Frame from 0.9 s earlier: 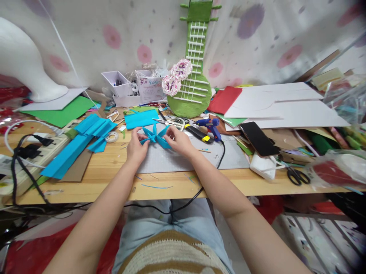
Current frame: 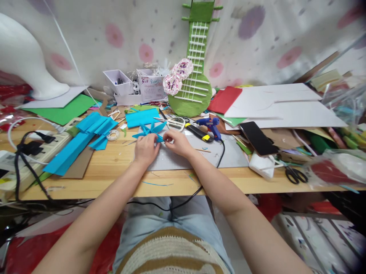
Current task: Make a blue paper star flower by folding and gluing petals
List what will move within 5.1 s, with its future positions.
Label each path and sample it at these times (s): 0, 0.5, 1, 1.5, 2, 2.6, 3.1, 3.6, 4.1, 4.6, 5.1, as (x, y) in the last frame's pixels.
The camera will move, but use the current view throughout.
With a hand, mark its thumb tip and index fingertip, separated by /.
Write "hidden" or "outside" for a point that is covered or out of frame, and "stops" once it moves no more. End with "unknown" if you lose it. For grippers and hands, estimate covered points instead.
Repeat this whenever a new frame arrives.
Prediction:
blue paper star flower: (152, 134) (166, 132) (168, 132) (165, 134) (163, 137) (163, 138) (162, 137) (163, 136) (163, 133) stops
left hand: (159, 144)/(158, 140) (142, 139)/(142, 135) (166, 133)/(160, 128) (155, 135)/(151, 124) (162, 146)/(161, 129) (162, 146)/(159, 132) (163, 144)/(159, 133) (158, 138)/(152, 126) (170, 154)/(169, 142) (166, 148)/(165, 146) (162, 146)/(161, 143)
right hand: (167, 142)/(163, 142) (170, 134)/(167, 131) (175, 139)/(173, 129) (178, 133)/(172, 126) (175, 136)/(168, 132) (174, 136)/(168, 134) (173, 136)/(168, 134) (174, 136)/(169, 133) (176, 133)/(169, 131) (171, 144)/(166, 142) (175, 140)/(171, 139)

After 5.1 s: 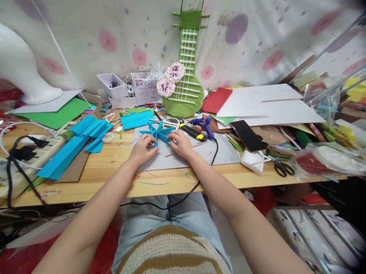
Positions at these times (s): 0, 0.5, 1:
right hand: (170, 140)/(166, 140) (164, 144)/(161, 141) (159, 146)/(157, 145)

